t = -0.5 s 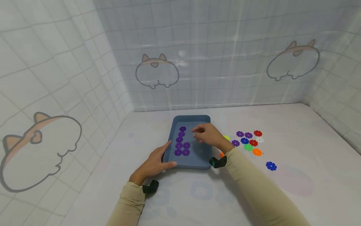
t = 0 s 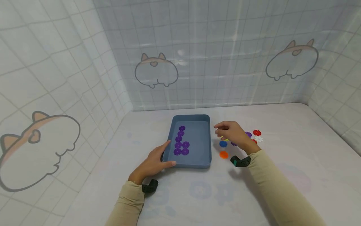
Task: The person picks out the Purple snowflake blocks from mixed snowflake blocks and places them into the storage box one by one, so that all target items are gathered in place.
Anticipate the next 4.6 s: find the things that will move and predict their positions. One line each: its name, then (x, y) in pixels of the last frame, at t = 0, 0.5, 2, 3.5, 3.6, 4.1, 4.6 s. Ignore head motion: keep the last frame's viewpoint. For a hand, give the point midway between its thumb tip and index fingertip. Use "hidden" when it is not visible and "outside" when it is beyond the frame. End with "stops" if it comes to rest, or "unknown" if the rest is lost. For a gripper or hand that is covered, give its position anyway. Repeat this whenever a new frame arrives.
purple snowflake block: (234, 144) (234, 144) (235, 143) (234, 138) (233, 137) (228, 131) (217, 128)
right hand: (211, 130) (226, 134) (230, 144) (230, 137) (230, 137) (224, 130) (214, 127)

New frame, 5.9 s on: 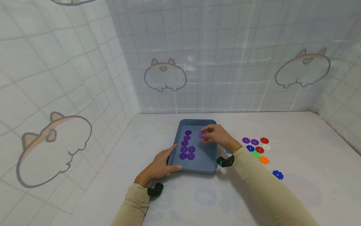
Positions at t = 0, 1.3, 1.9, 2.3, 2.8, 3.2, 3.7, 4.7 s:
purple snowflake block: (201, 134) (194, 139) (193, 141) stops
right hand: (197, 134) (190, 138) (189, 141) (188, 141) (187, 142) (187, 142) (188, 142) (208, 132)

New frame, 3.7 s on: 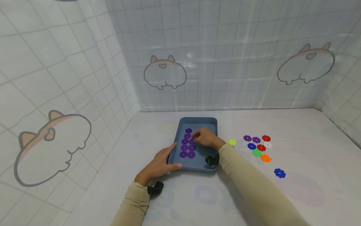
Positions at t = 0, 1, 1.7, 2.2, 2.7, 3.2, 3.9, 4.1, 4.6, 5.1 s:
right hand: (188, 140) (209, 130) (235, 131) (250, 131) (253, 134) (252, 139) stops

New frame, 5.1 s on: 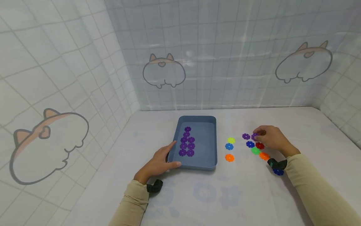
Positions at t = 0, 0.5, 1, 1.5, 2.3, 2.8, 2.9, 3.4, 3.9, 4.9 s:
purple snowflake block: (254, 136) (250, 132) (242, 130) (230, 128) (215, 127) (208, 126) (207, 125) (200, 125) (195, 127) (194, 132)
right hand: (250, 137) (246, 132) (238, 129) (227, 129) (211, 128) (204, 126) (202, 125) (196, 125) (191, 127) (190, 132)

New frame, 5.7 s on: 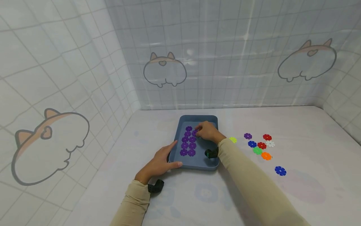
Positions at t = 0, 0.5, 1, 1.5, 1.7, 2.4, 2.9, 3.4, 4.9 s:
right hand: (191, 133) (191, 133) (191, 133) (191, 131) (191, 128) (213, 124) (230, 126) (243, 127) (243, 137)

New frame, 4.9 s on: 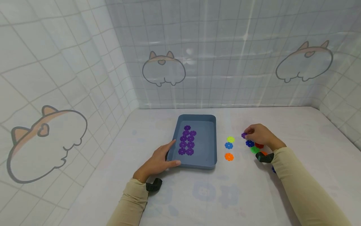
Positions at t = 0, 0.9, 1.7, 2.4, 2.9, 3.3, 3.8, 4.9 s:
purple snowflake block: (245, 135) (245, 134) (239, 128) (211, 122) (200, 123) (197, 125) (196, 126) (194, 128)
right hand: (241, 136) (241, 137) (235, 127) (206, 122) (194, 123) (193, 125) stops

